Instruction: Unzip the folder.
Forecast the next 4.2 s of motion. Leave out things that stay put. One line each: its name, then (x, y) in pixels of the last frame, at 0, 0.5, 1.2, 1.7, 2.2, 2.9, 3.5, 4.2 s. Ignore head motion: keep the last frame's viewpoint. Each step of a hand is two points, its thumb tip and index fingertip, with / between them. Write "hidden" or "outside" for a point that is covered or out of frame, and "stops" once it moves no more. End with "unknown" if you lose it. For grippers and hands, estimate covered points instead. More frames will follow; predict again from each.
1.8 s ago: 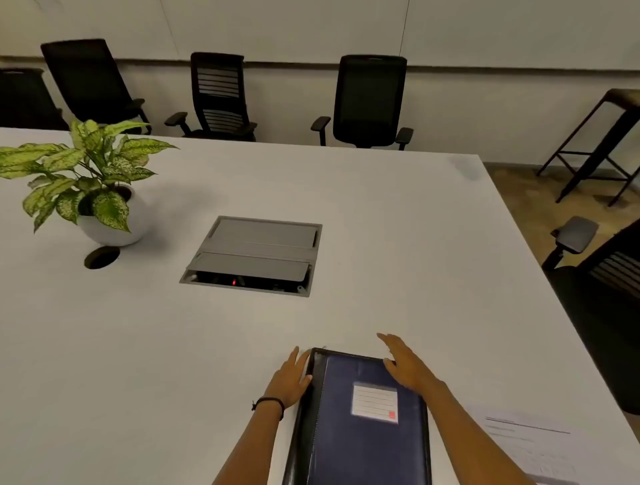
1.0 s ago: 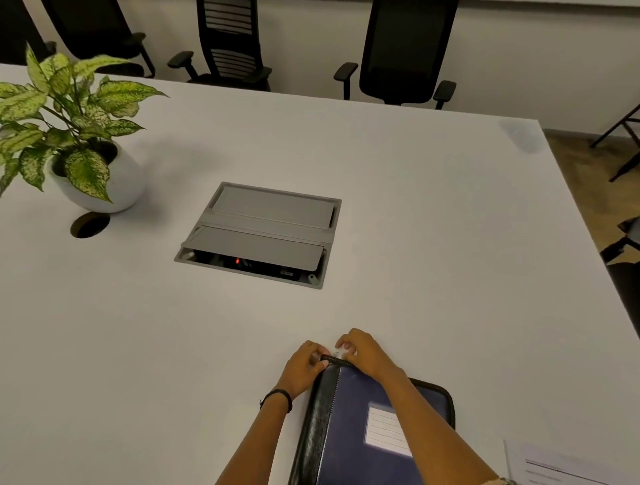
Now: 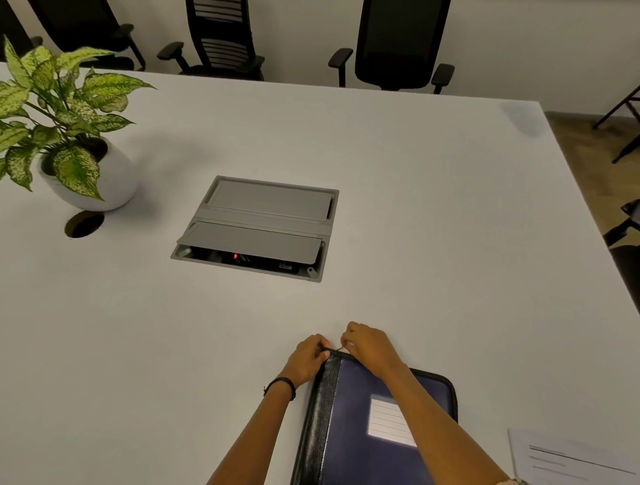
navy blue zippered folder: (374, 435) (375, 436) (376, 440) (377, 442) (376, 445) (379, 459) stops
left hand: (324, 350)/(326, 348) (325, 348)/(327, 347) (325, 351)/(328, 349) (341, 351)/(340, 349) (350, 350)/(346, 353) (350, 348)/(346, 352) (416, 366)/(410, 369) (420, 368)/(416, 372)
right hand: (348, 339)/(346, 343) (348, 342)/(340, 344) (371, 347)/(362, 348) (372, 353)/(359, 354) (378, 350)/(363, 349) (436, 365)/(427, 363) (441, 365)/(430, 367) (480, 401)/(465, 391)

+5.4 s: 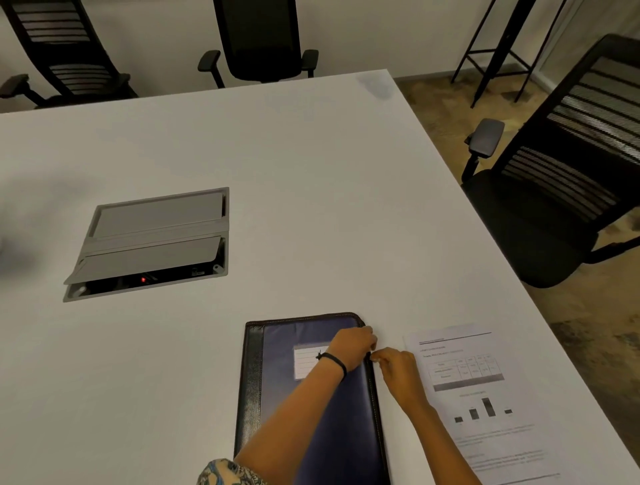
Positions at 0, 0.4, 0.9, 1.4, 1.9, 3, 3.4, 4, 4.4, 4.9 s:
navy blue zippered folder: (310, 402) (309, 407) (310, 407) (311, 418) (311, 422) (310, 427) (309, 426) (310, 432) (306, 436) (305, 430)
left hand: (361, 341)/(367, 341) (356, 342)/(362, 343) (367, 354)/(365, 353) (360, 386)/(366, 386) (371, 398)/(372, 396) (389, 474)/(387, 461) (386, 476)/(385, 457) (387, 474)/(385, 458) outside outside
right hand: (382, 360)/(372, 356) (376, 370)/(370, 369) (387, 404)/(376, 402) (385, 411)/(380, 411) (396, 437)/(386, 436) outside outside outside outside outside

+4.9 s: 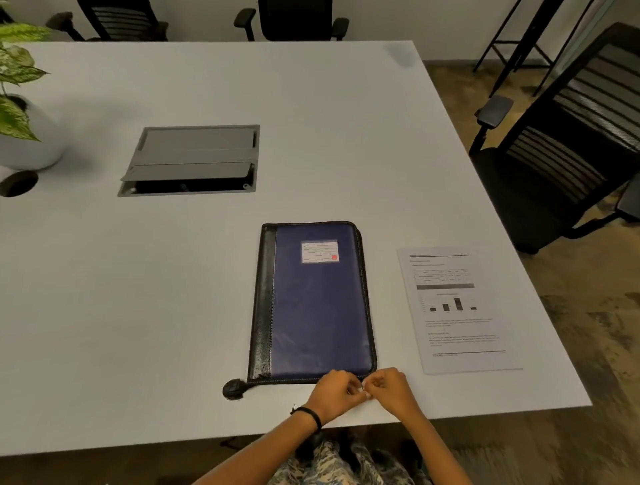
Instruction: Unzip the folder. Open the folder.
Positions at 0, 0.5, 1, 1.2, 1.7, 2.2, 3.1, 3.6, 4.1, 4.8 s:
left hand: (370, 392)/(360, 389) (355, 380)/(351, 389) (351, 383)/(342, 392) (337, 385)/(330, 391) (313, 384)/(308, 390) (295, 401)/(289, 408) (244, 406)/(237, 419) (239, 396)/(234, 410) (236, 364)/(233, 372) (330, 271)/(295, 238)
right hand: (368, 383)/(362, 387) (372, 360)/(374, 367) (369, 357)/(375, 360) (369, 357)/(373, 353) (369, 355)/(374, 355) (359, 349)/(365, 350) (363, 349)/(366, 353) (363, 350)/(368, 355) (364, 349)/(377, 354) (322, 327)/(306, 314)

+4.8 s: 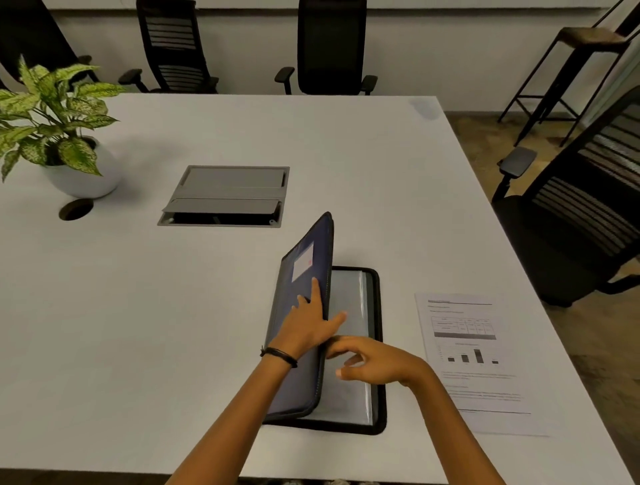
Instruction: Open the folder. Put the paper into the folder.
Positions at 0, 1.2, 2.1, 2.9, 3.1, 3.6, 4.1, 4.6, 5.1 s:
navy blue zippered folder: (320, 345) (271, 338) (298, 348) stops
printed white paper with chart: (475, 359) (475, 359) (475, 359) (475, 359) (481, 364) (476, 373) (523, 327) (521, 326) (453, 319)
left hand: (345, 310)/(314, 276) (260, 375)/(249, 337) (322, 386)/(312, 337) (451, 371)/(438, 351) (445, 365)/(432, 349) (440, 362)/(448, 356) (470, 325)/(474, 305) (475, 309)/(478, 293) (413, 293)/(408, 274)
right hand: (334, 367)/(319, 351) (382, 372)/(378, 347) (423, 380)/(419, 356) (527, 396)/(544, 382) (526, 392)/(539, 380) (529, 402)/(523, 401) (558, 354)/(571, 340) (556, 345)/(565, 335) (496, 318)/(499, 309)

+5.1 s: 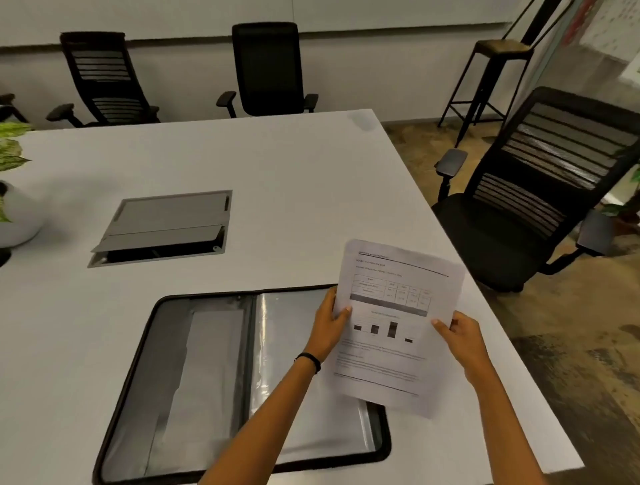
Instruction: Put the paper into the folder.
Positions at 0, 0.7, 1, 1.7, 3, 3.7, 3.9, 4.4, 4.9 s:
printed white paper with chart: (392, 325) (308, 355) (328, 317) (387, 262) (321, 243) (313, 251) (312, 251) (311, 255) (304, 257)
left hand: (350, 305)/(345, 286) (270, 330)/(270, 313) (257, 318)/(262, 303) (286, 314)/(295, 294) (288, 310)/(296, 292) (258, 281)/(252, 269) (255, 277)/(257, 284) (261, 284)/(258, 290) (265, 288)/(262, 279)
right hand: (431, 318)/(433, 309) (343, 333)/(343, 322) (367, 318)/(369, 319) (401, 290)/(406, 294) (347, 245)/(352, 243) (337, 243)/(340, 240) (336, 240)/(339, 237) (338, 241)/(340, 237) (329, 238)/(330, 236)

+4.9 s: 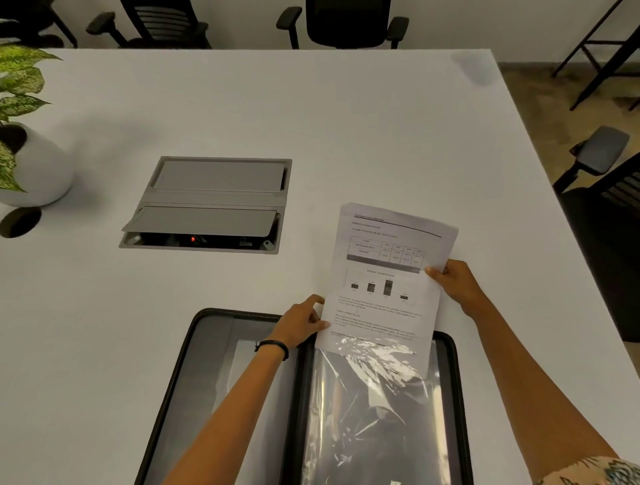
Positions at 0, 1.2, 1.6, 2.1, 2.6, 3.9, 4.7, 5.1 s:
printed white paper with chart: (385, 286) (373, 307) (373, 316) (371, 343) (372, 378) (373, 428) stops
left hand: (328, 322)/(324, 305) (325, 246)/(330, 220) (325, 256)/(333, 235) (324, 285)/(331, 262) (322, 312)/(330, 285) (307, 347)/(307, 320) (170, 458)/(163, 423) (142, 462)/(140, 443)
right hand: (426, 269)/(426, 260) (420, 255)/(422, 229) (420, 265)/(420, 238) (417, 286)/(414, 261) (421, 313)/(416, 294) (432, 358)/(423, 334) (427, 467)/(438, 422) outside/(443, 455)

